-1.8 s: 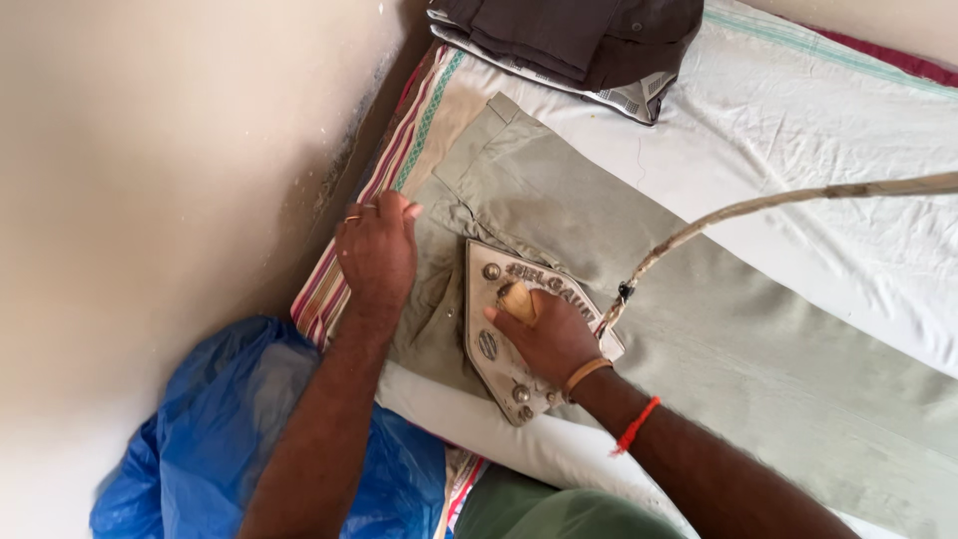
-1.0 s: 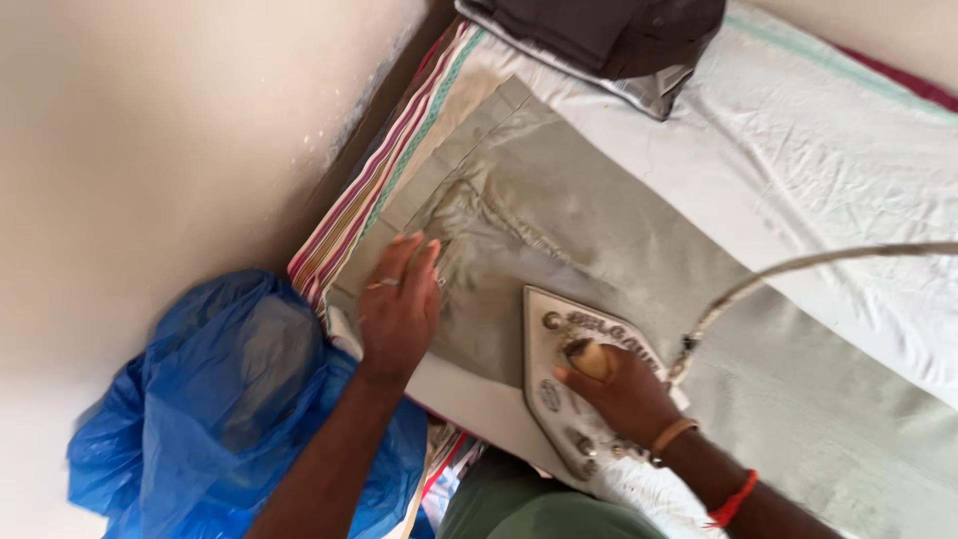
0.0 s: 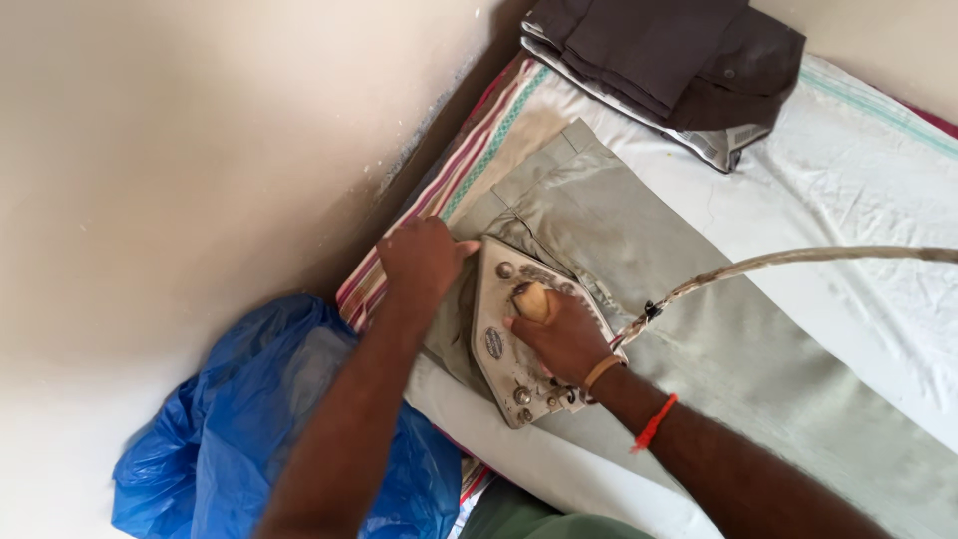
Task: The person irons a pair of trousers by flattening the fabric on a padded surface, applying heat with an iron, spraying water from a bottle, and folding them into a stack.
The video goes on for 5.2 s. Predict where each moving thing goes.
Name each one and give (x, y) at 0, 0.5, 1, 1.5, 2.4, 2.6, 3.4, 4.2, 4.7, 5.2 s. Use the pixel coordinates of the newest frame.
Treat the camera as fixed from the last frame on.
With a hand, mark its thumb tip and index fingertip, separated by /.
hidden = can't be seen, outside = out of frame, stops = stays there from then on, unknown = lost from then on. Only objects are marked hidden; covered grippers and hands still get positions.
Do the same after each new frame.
metal iron with wooden handle: (539, 326) (512, 312) (505, 298) (490, 294) (470, 299) (483, 303) (690, 469) outside (779, 358) (835, 507)
olive-green trousers: (696, 337) (696, 330) (684, 319) (676, 307) (694, 397) stops
left hand: (466, 249)/(431, 239) (429, 267)/(387, 273) (394, 291)/(397, 309) (394, 297)/(398, 316) (442, 320)/(494, 296) (463, 355)/(483, 320) outside (722, 320)/(737, 269) (856, 443)/(882, 374) outside
right hand: (503, 324)/(519, 331) (476, 294)/(495, 302) (467, 289)/(484, 291) (460, 263)/(482, 281) (505, 364)/(529, 330) (662, 428)/(734, 394) outside outside (849, 517)/(889, 500) outside

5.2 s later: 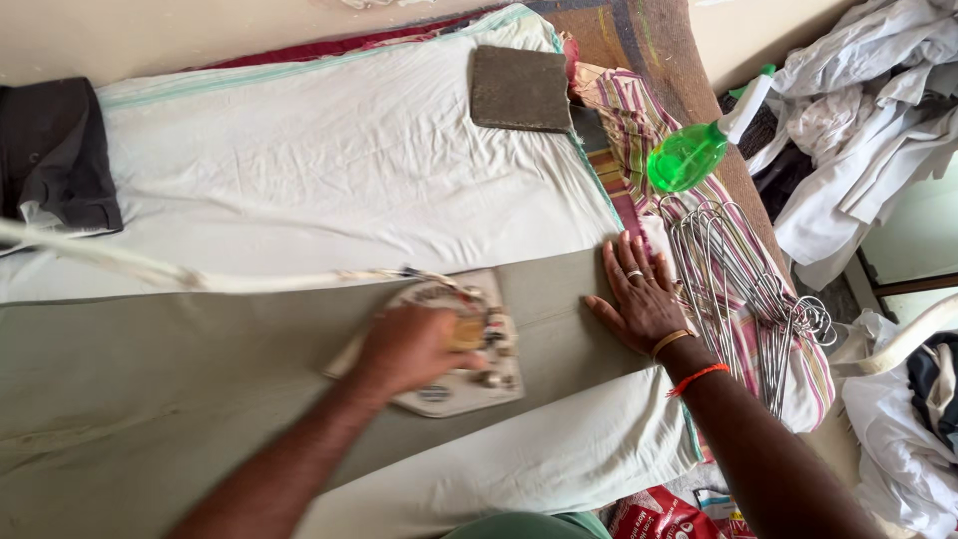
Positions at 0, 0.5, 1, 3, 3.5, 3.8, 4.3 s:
metal iron with wooden handle: (442, 344) (549, 298) (557, 281) (532, 87) stops
olive-green trousers: (269, 382) (269, 382) (269, 382) (269, 382) (269, 382) (269, 382) (292, 391)
left hand: (480, 367)/(442, 339) (629, 315)/(585, 285) (607, 278)/(595, 246) unknown
right hand: (592, 299)/(612, 245) (731, 313)/(736, 276) (602, 307)/(619, 260) (647, 349)/(667, 317) (639, 342)/(669, 317) (635, 347)/(681, 331) (643, 321)/(662, 327)

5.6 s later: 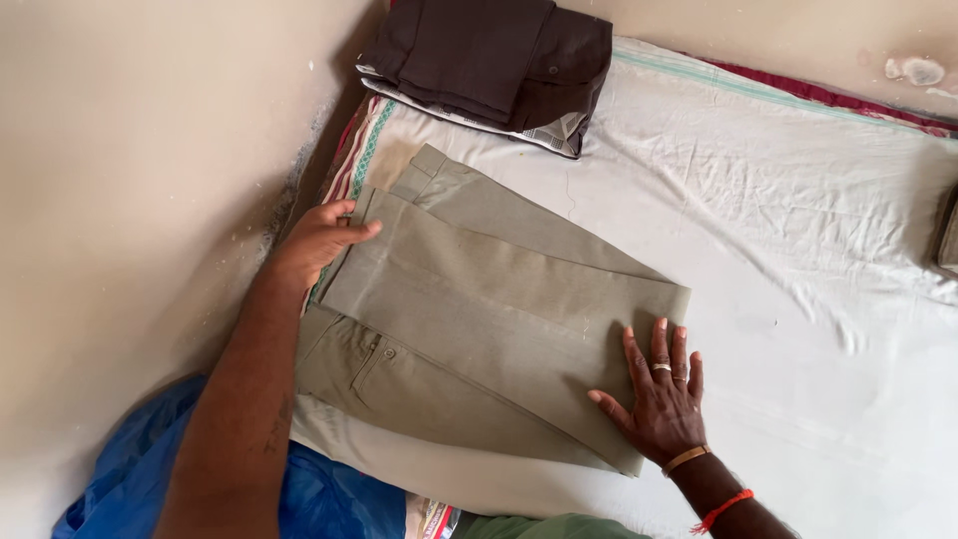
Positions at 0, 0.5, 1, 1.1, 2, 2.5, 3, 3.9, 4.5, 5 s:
olive-green trousers: (486, 314) (496, 319) (494, 311) (490, 306) (506, 319) (501, 325) (755, 207) (696, 383) (661, 356) (657, 355)
left hand: (367, 224)/(353, 205) (403, 235)/(366, 233) (386, 221)/(356, 220) (386, 217)/(357, 216) (421, 216)/(379, 193) (432, 218)/(407, 190) (521, 162)/(558, 158) (747, 318)/(757, 279) (692, 262)/(703, 242) (679, 257)/(668, 229)
right hand: (592, 395)/(629, 329) (649, 325)/(699, 289) (656, 367)/(690, 352) (652, 366)/(663, 375) (661, 328)/(707, 316) (692, 328)/(693, 332) unknown

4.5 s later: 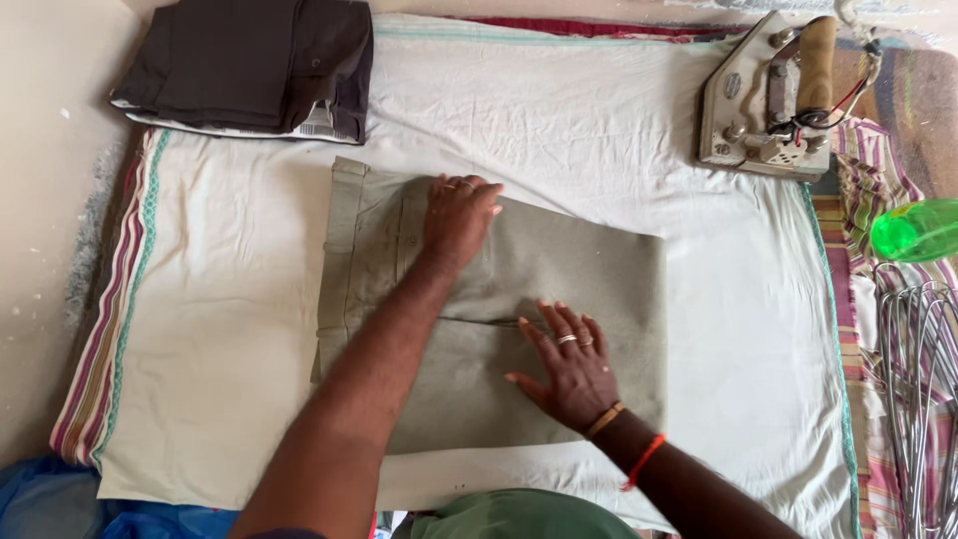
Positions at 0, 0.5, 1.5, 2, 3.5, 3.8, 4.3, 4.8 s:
olive-green trousers: (494, 311) (494, 311) (496, 312) (499, 315) (392, 307) (395, 310) (287, 320) (180, 80)
left hand: (498, 212)/(502, 190) (490, 211)/(472, 186) (479, 194)/(467, 180) (510, 256)/(520, 214) (340, 289)/(318, 288) (346, 295)/(332, 295) (330, 340)/(318, 292) (107, 87)/(104, 37)
right hand: (516, 376)/(531, 317) (499, 380)/(527, 300) (500, 382)/(531, 297) (581, 324)/(628, 269) (378, 363)/(392, 280) (381, 364)/(396, 283) (371, 316)/(300, 250) (210, 31)/outside

